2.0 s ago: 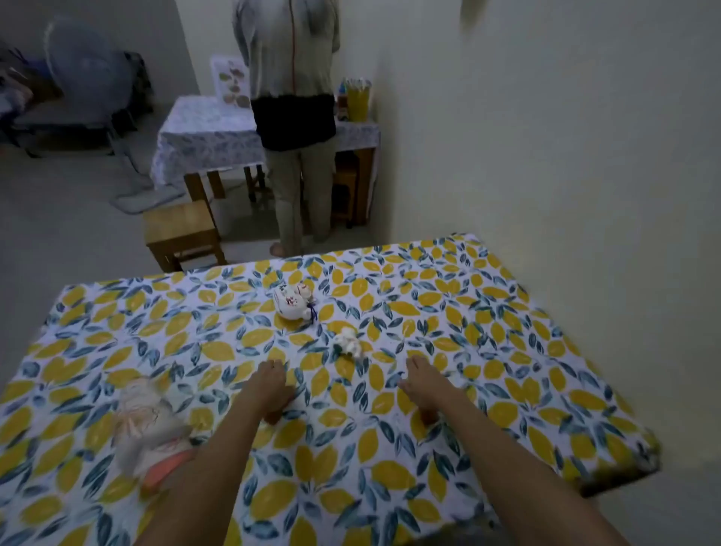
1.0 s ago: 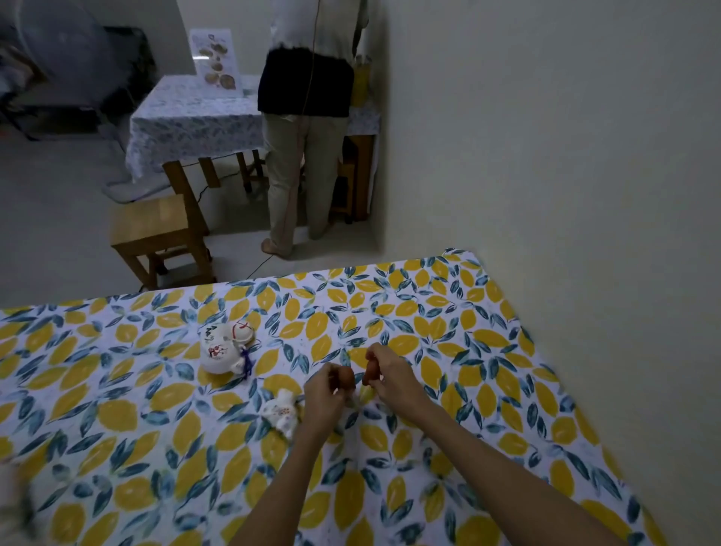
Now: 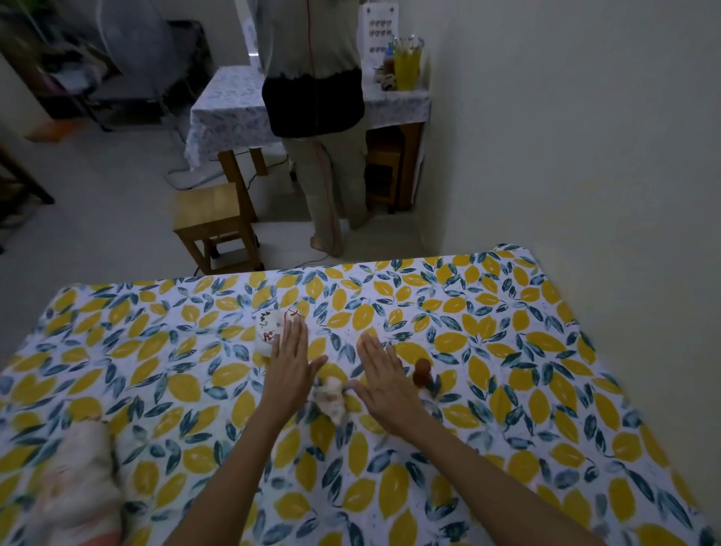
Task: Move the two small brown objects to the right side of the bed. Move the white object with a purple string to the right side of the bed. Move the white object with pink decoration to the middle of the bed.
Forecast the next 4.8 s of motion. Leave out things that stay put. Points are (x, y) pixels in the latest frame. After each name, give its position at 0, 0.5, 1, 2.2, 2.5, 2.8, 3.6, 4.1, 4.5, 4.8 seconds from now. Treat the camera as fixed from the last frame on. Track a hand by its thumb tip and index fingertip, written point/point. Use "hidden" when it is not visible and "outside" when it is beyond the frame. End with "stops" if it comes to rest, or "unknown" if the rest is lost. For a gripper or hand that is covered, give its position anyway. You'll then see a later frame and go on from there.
white cat figurine with purple string: (274, 330) (280, 334) (281, 359) (287, 377) stops
small white figurine: (330, 399) (330, 399) (333, 383) (338, 378) (350, 374) stops
large white figurine with pink decoration: (79, 490) (79, 490) (79, 490) (79, 490) (79, 490) (79, 490) (136, 417) (187, 369) (197, 367) (190, 376)
left hand: (326, 352)/(301, 323) (283, 329)/(266, 322) (280, 373)/(268, 349) (281, 398)/(260, 357) (200, 412)/(178, 377) (53, 479)/(42, 454) (95, 434)/(98, 406) (160, 396)/(140, 356) (170, 399)/(144, 357) (222, 407)/(205, 363)
right hand: (351, 376)/(362, 341) (304, 383)/(338, 374) (335, 386)/(334, 377) (323, 388)/(334, 342) (252, 389)/(269, 346) (117, 461)/(149, 401) (89, 396)/(108, 383) (151, 369)/(164, 340) (164, 372)/(186, 337) (247, 382)/(268, 343)

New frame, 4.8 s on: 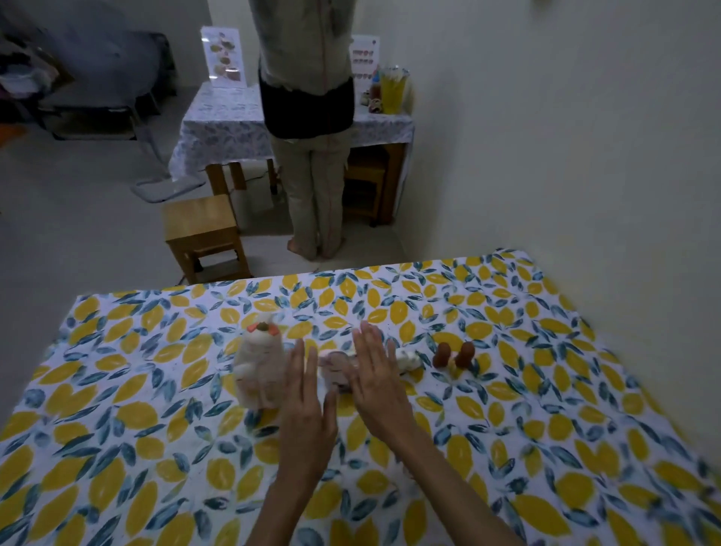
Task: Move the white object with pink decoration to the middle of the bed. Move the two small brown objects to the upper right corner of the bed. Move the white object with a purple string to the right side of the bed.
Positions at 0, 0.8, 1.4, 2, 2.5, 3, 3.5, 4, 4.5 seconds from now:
small brown figurine: (442, 356) (449, 350) (641, 390) (648, 400) stops
small brown figurine: (464, 356) (464, 354) (666, 424) stops
white cat figurine with purple string: (341, 369) (341, 369) (341, 369) (341, 369) (341, 369) (341, 369) (349, 368) (487, 328) (580, 325)
small white figurine: (407, 361) (407, 361) (407, 361) (407, 361) (407, 361) (407, 361) (395, 362) (542, 347) (602, 361)
left hand: (334, 385)/(311, 346) (454, 355)/(453, 344) (640, 398)/(653, 384) (645, 404)/(654, 398) (612, 392)/(610, 361) (436, 343)/(415, 320) (344, 360)/(338, 347) (485, 317)/(485, 308) (580, 310)/(585, 303)
right hand: (347, 363)/(358, 328) (474, 364)/(466, 346) (653, 419)/(662, 418) (655, 429)/(663, 425) (663, 405)/(692, 401) (461, 354)/(467, 329) (398, 364)/(394, 353) (534, 348)/(542, 342) (599, 360)/(611, 351)

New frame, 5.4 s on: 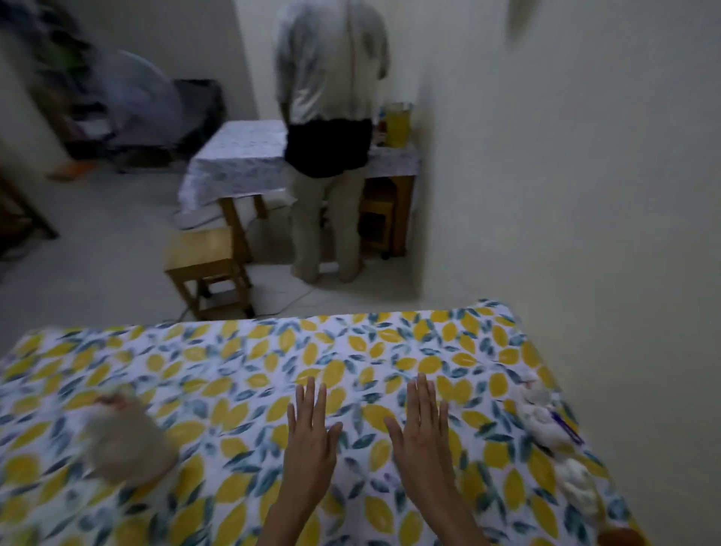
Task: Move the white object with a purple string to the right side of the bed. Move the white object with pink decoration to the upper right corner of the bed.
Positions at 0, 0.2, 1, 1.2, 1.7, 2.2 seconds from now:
large white figurine with pink decoration: (126, 439) (126, 439) (130, 433) (177, 408) (451, 342) (519, 340)
left hand: (340, 418)/(323, 383) (233, 451)/(215, 413) (110, 467)/(82, 430) (156, 436)/(138, 396) (420, 350)/(432, 316) (484, 337)/(500, 313)
right hand: (387, 411)/(412, 380) (284, 424)/(308, 385) (57, 446)/(107, 406) (111, 411)/(162, 383) (444, 313)/(478, 317) (513, 313)/(545, 324)

